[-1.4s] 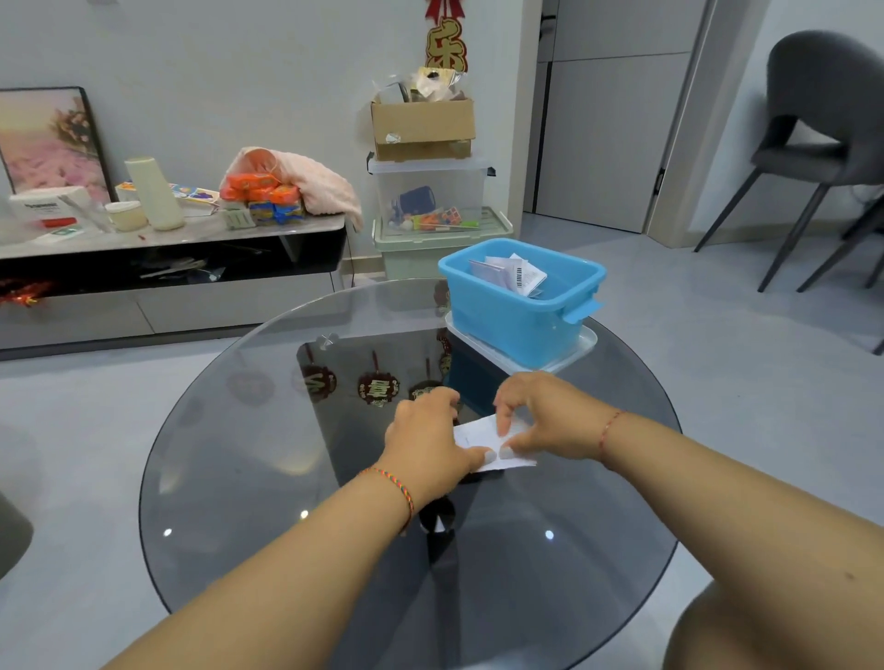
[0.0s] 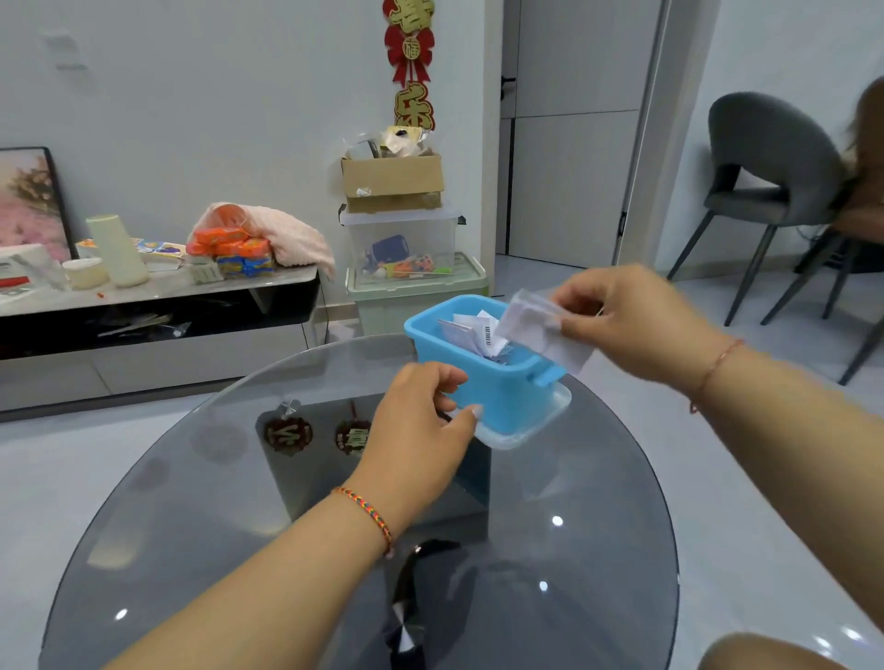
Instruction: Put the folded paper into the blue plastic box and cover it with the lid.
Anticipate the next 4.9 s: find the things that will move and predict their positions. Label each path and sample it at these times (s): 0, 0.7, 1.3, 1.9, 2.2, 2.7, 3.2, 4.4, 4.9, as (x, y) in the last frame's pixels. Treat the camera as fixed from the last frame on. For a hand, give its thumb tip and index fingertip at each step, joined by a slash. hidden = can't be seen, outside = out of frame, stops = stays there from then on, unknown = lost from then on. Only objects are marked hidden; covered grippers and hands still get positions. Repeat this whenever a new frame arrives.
folded white paper: (544, 329) (505, 266) (471, 290) (470, 320) (473, 343) (469, 351) (465, 349) (466, 326) (466, 326)
left hand: (475, 401)/(469, 373) (462, 317)/(472, 325) (450, 323)/(460, 336) (447, 327)/(439, 346) (454, 322)/(448, 340) (459, 323)/(446, 347) (459, 322)/(447, 354) (437, 280)/(424, 316) (394, 316)/(410, 330)
right hand: (544, 318)/(546, 320) (507, 262)/(509, 267) (476, 294)/(466, 294) (470, 302)/(469, 303) (460, 326)/(456, 330) (447, 341)/(436, 335) (474, 364)/(452, 340) (480, 281)/(488, 259) (544, 345)/(537, 367)

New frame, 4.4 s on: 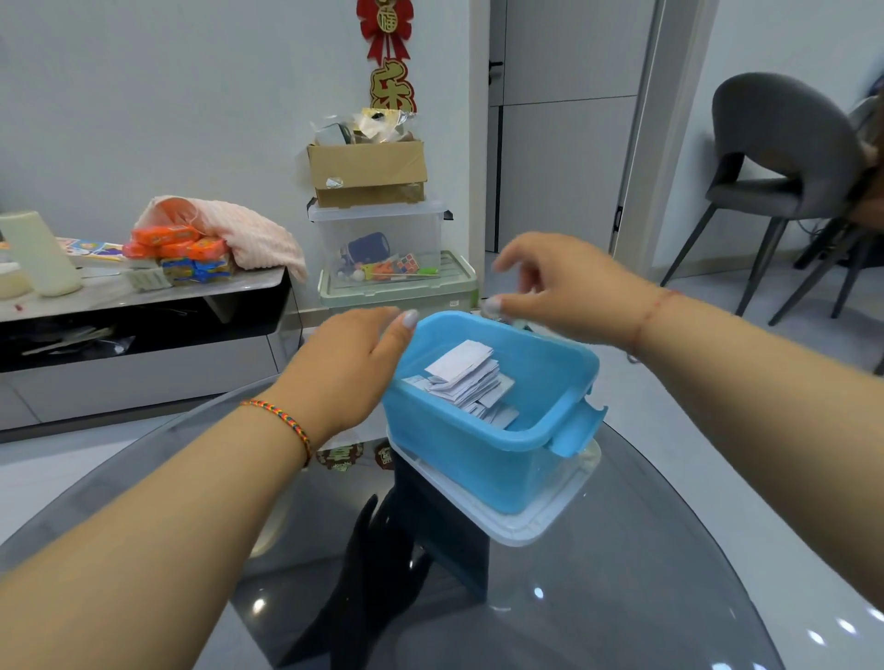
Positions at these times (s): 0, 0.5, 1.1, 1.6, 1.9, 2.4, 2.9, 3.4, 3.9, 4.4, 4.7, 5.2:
blue plastic box: (490, 412) (478, 409) (428, 407) outside hidden hidden hidden hidden hidden hidden hidden hidden
white lid with blue handle: (508, 518) (508, 518) (508, 518) (508, 518) (508, 518) (478, 527) (494, 456) hidden outside (113, 602) (94, 622) (48, 661)
left hand: (414, 301)/(398, 351) (357, 347)/(381, 364) (300, 355)/(321, 367) (18, 543)/(60, 588) outside outside outside outside/(11, 522) outside (32, 521)/(45, 541) (60, 525)/(69, 590) (41, 514)/(0, 575)
right hand: (479, 299)/(489, 266) (571, 391)/(560, 420) (549, 354)/(531, 374) (399, 405)/(385, 428) (387, 465)/(358, 478) (436, 476)/(469, 497) (556, 388)/(570, 428) (444, 128)/(466, 256) (349, 396)/(360, 432) (356, 427)/(385, 439) (345, 436)/(380, 470) (354, 429)/(386, 467)

